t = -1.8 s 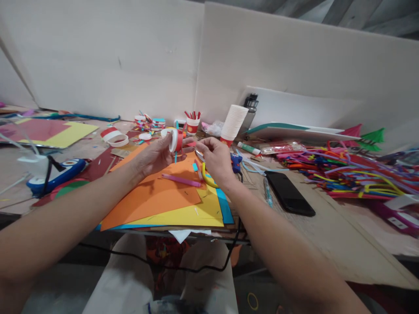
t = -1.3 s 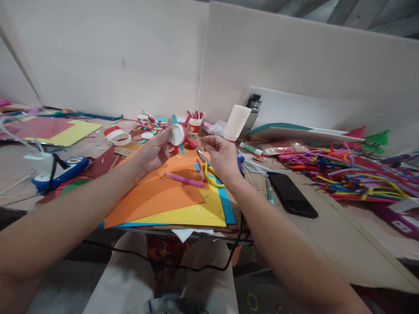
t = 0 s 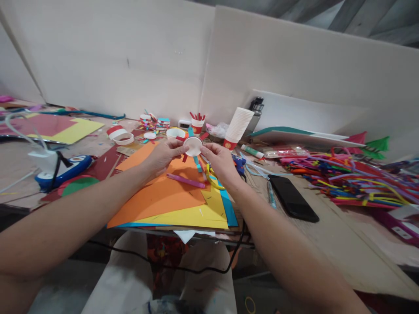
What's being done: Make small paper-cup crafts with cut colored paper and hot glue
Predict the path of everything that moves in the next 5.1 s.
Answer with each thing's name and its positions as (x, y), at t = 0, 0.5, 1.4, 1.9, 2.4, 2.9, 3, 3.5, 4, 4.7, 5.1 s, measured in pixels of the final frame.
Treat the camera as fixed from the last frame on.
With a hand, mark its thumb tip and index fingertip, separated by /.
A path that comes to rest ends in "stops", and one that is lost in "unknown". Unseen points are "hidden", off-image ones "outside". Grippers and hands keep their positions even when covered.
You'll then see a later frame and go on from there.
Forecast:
paper-cup base craft with red and blue strips: (192, 147) (181, 135) (180, 143) (185, 163) (182, 165) (182, 165) (182, 165) (182, 165) (182, 165) (182, 165) (190, 169)
pink marker: (188, 181) (188, 181) (182, 181) (199, 144) (202, 162) (205, 143) (206, 142) (209, 142) (210, 142) (204, 156) (201, 157)
small translucent pink marker cap: (170, 176) (170, 176) (167, 177) (193, 137) (189, 154) (182, 141) hidden hidden hidden hidden (185, 184)
left hand: (192, 146)/(190, 148) (176, 134)/(174, 137) (181, 141)/(177, 146) (186, 159)/(179, 164) (189, 150)/(191, 151) (185, 139)/(181, 144) (185, 137)/(181, 143) (189, 134)/(185, 142) (190, 134)/(185, 143) (188, 182)/(191, 180) (189, 172)/(189, 175)
right hand: (199, 146)/(198, 149) (222, 140)/(218, 141) (185, 183)/(184, 183) (202, 149)/(204, 145) (195, 154)/(192, 154) (208, 139)/(198, 138) (211, 136)/(199, 138) (215, 136)/(201, 137) (215, 136)/(203, 137) (199, 160)/(198, 160) (192, 167)/(190, 172)

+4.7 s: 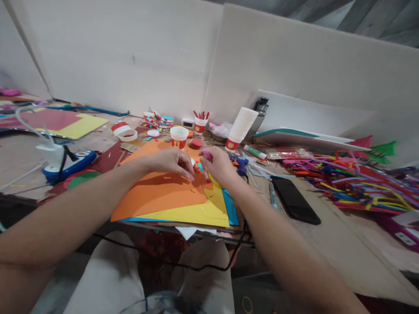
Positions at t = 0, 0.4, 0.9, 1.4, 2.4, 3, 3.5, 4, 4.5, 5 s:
paper-cup base craft with red and blue strips: (194, 164) (194, 167) (195, 150) (193, 146) (195, 147) (196, 149) stops
pink marker: (207, 155) (204, 156) (200, 157) (227, 140) (215, 151) stops
left hand: (191, 180)/(194, 178) (192, 170)/(192, 173) (190, 142)/(189, 151) (191, 148)/(191, 147) (197, 151)/(198, 149) (198, 152)/(200, 150) stops
right hand: (202, 158)/(201, 158) (195, 166)/(193, 170) (202, 155)/(198, 158) (218, 138)/(212, 137) (203, 147)/(205, 145) stops

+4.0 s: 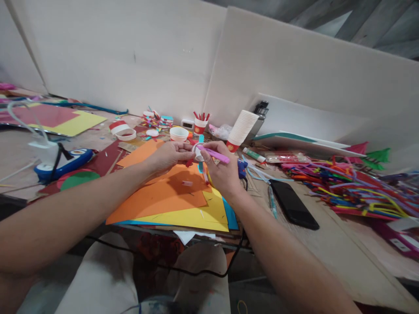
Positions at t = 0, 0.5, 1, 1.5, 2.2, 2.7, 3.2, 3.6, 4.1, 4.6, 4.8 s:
paper-cup base craft with red and blue strips: (199, 153) (199, 152) (199, 152) (200, 152) (200, 151) (199, 149) (199, 147) (198, 146) stops
pink marker: (215, 154) (215, 154) (217, 153) (220, 153) (221, 152) (223, 152) (223, 151) (222, 152) (220, 153) stops
left hand: (200, 155)/(201, 154) (200, 154)/(200, 153) (200, 155)/(199, 154) (200, 155)/(200, 154) (199, 156)/(200, 153) (198, 154)/(199, 152) (196, 153)/(197, 148) (195, 150)/(196, 145) (195, 148)/(193, 142) stops
right hand: (202, 150)/(202, 149) (203, 150)/(202, 150) (204, 149)/(204, 148) (206, 148)/(207, 148) (208, 147)/(209, 147) (209, 147)/(210, 147) (209, 146)/(211, 147) (209, 146)/(211, 147) (207, 148)/(210, 149) (206, 148)/(208, 152) (205, 150)/(208, 153)

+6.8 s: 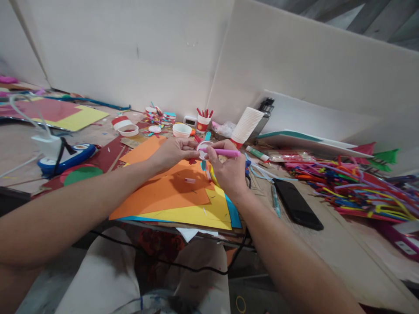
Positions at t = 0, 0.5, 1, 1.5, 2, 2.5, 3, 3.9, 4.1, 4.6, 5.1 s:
pink marker: (224, 152) (227, 151) (235, 146) (229, 149) (227, 149) (225, 150) (224, 151) (223, 154) (223, 157) stops
right hand: (207, 148)/(208, 151) (209, 145)/(210, 148) (223, 137)/(221, 141) (213, 143)/(211, 142) (211, 144)/(212, 145) (211, 144)/(211, 145) (211, 146)/(211, 146) (211, 149)/(210, 146) (211, 153)/(210, 148) stops

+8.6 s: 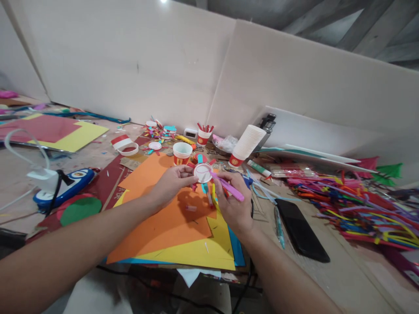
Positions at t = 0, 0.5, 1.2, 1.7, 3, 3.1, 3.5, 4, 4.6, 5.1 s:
right hand: (216, 181)/(216, 177) (214, 182)/(213, 178) (215, 180)/(215, 178) (210, 182)/(210, 179) (214, 179)/(213, 177) (213, 179)/(213, 177) (211, 181)/(211, 180) (212, 181)/(211, 179) (209, 182)/(208, 182) (216, 178)/(215, 179)

